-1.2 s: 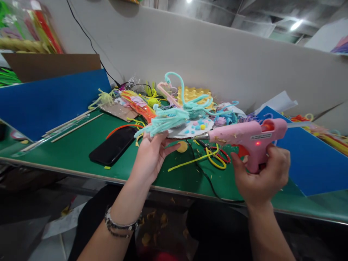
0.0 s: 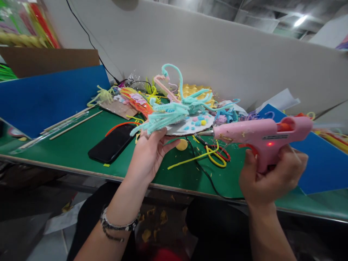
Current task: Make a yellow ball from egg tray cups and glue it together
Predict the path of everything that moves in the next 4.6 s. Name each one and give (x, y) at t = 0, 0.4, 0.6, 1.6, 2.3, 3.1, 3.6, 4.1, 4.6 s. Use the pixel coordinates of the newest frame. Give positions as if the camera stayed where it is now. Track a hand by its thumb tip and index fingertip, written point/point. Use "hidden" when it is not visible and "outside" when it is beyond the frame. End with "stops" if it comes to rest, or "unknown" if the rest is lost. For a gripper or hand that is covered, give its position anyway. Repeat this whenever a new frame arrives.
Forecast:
pink hot glue gun: (265, 136) (269, 136) (271, 137) (277, 137) (270, 136) (272, 135) (275, 134) (278, 135) (280, 135)
right hand: (244, 151)/(269, 135) (246, 152)/(275, 135) (248, 152)/(276, 136) (241, 150)/(287, 135) (241, 150)/(275, 134) (251, 150)/(273, 135) (255, 149)/(276, 134) (243, 149)/(282, 135) (245, 149)/(280, 135)

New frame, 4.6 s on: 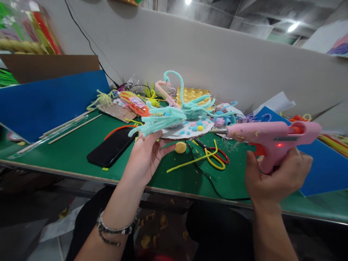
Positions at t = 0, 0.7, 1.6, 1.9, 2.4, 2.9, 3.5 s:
right hand: (242, 152)/(275, 137) (248, 151)/(273, 136) (254, 151)/(276, 135) (255, 150)/(275, 135) (256, 150)/(273, 136) (259, 150)/(274, 136) (242, 149)/(270, 140)

